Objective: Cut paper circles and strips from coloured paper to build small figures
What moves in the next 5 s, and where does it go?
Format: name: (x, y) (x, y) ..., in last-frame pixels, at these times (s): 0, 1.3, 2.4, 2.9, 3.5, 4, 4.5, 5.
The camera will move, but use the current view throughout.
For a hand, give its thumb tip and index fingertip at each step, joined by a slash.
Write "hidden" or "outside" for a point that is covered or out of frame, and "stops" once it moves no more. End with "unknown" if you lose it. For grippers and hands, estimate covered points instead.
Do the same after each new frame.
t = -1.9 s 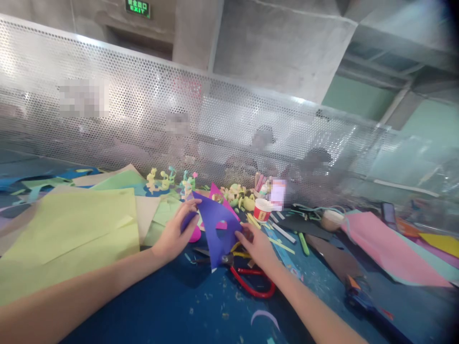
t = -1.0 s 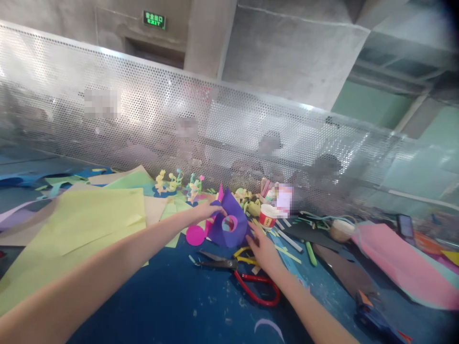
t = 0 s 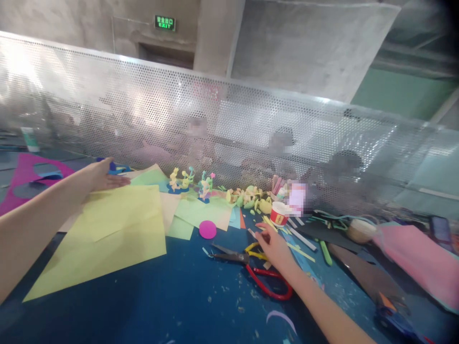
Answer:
purple paper sheet with hole: (102, 164) (93, 183) stops
magenta paper sheet with holes: (32, 175) (42, 185) stops
magenta paper circle: (208, 229) (208, 231) (231, 230) (230, 239) hidden hidden hidden hidden
purple paper circle: hidden (237, 229) (242, 233) (235, 235) (289, 232) stops
scissors with red and yellow handles: (252, 263) (252, 263) (252, 263) (252, 263) (252, 263) (254, 263) (255, 265) (278, 252)
left hand: (126, 150)/(136, 162) (221, 229)/(221, 217) (240, 230)/(240, 225) (236, 230)/(237, 232) (244, 262)/(240, 247) (238, 264)/(244, 264) (236, 266)/(241, 253) (219, 239)/(222, 231)
right hand: (257, 233)/(256, 227) (247, 228)/(244, 228) (248, 236)/(242, 228) (240, 238)/(237, 236) (292, 230)/(290, 229) (264, 258)/(259, 247) (265, 270)/(261, 262) (293, 250)/(295, 252)

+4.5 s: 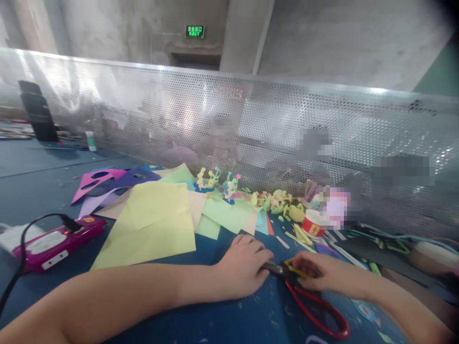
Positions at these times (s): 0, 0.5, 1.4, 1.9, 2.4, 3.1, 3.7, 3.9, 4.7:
scissors with red and yellow handles: (294, 277) (318, 267) stops
orange paper sheet: (270, 227) (270, 227) (270, 227) (270, 227) (270, 227) (270, 227) (256, 223) stops
light green paper sheet: (228, 214) (228, 214) (233, 205) (235, 206) (235, 207) (235, 205) (233, 203) stops
left hand: (270, 273)/(275, 261) (249, 242)/(251, 234) (240, 217)/(241, 211) (235, 209)/(247, 200) (241, 219)/(244, 206) (244, 221)/(245, 206) (238, 213)/(243, 204) stops
right hand: (303, 284)/(297, 274) (335, 266)/(339, 270) (252, 235)/(254, 221) (252, 236)/(252, 225) (253, 237)/(254, 233) (252, 234)/(252, 224) (251, 236)/(249, 225) (250, 236)/(249, 223) (244, 244)/(244, 229)

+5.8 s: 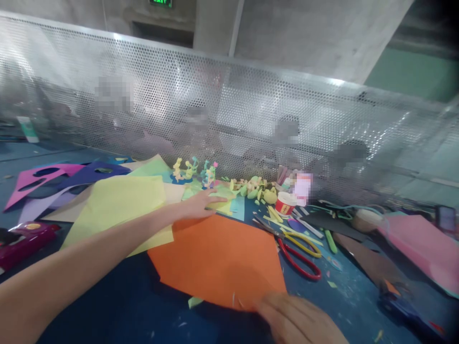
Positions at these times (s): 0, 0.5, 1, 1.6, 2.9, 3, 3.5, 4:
orange paper sheet: hidden (245, 213) (257, 217) (255, 233) (221, 235) stops
left hand: (216, 212)/(226, 200) (221, 151)/(237, 184) (226, 170)/(226, 165) (213, 158)/(216, 175) (229, 271)/(227, 271) (226, 275)/(226, 268) (223, 259)/(224, 256) (225, 257)/(223, 257)

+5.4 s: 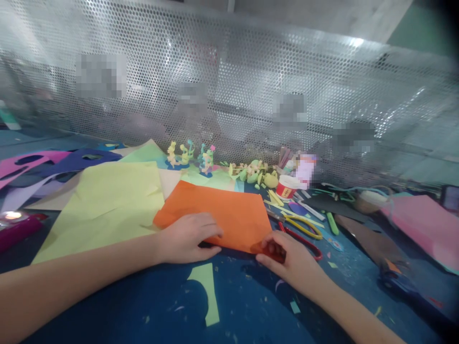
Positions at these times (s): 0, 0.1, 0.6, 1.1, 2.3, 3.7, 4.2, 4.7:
orange paper sheet: (217, 218) (218, 217) (217, 208) (258, 248) (214, 219) stops
left hand: (219, 247)/(220, 240) (218, 243)/(219, 243) (213, 228)/(218, 226) (213, 263)/(227, 262) (170, 174)/(189, 186) (218, 233)/(226, 221) (215, 236)/(229, 225) (217, 240)/(229, 228)
right hand: (257, 254)/(263, 251) (257, 258)/(261, 252) (274, 232)/(283, 216) (289, 231)/(302, 206) (238, 197)/(233, 199) (240, 197)/(236, 193) (240, 197)/(237, 194) (243, 204)/(235, 195)

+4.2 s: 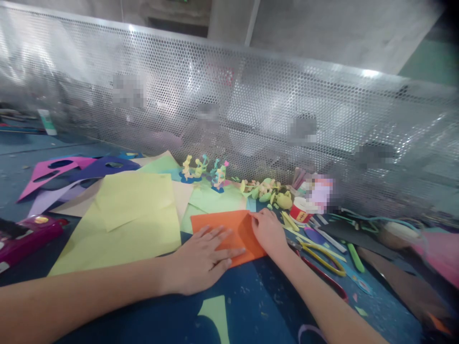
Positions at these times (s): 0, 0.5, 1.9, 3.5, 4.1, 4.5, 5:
orange paper sheet: (229, 238) (230, 237) (235, 238) (235, 242) (243, 240) (253, 240) (276, 246)
left hand: (232, 262)/(246, 251) (233, 267)/(245, 254) (237, 265)/(245, 248) (220, 218)/(216, 208) (237, 220)/(236, 212) (251, 216)/(248, 210) (217, 185)/(237, 196)
right hand: (255, 217)/(251, 214) (262, 229)/(252, 217) (258, 288)/(240, 267) (261, 291)/(243, 270) (270, 276)/(273, 241) (286, 261)/(285, 233) (343, 232)/(305, 221)

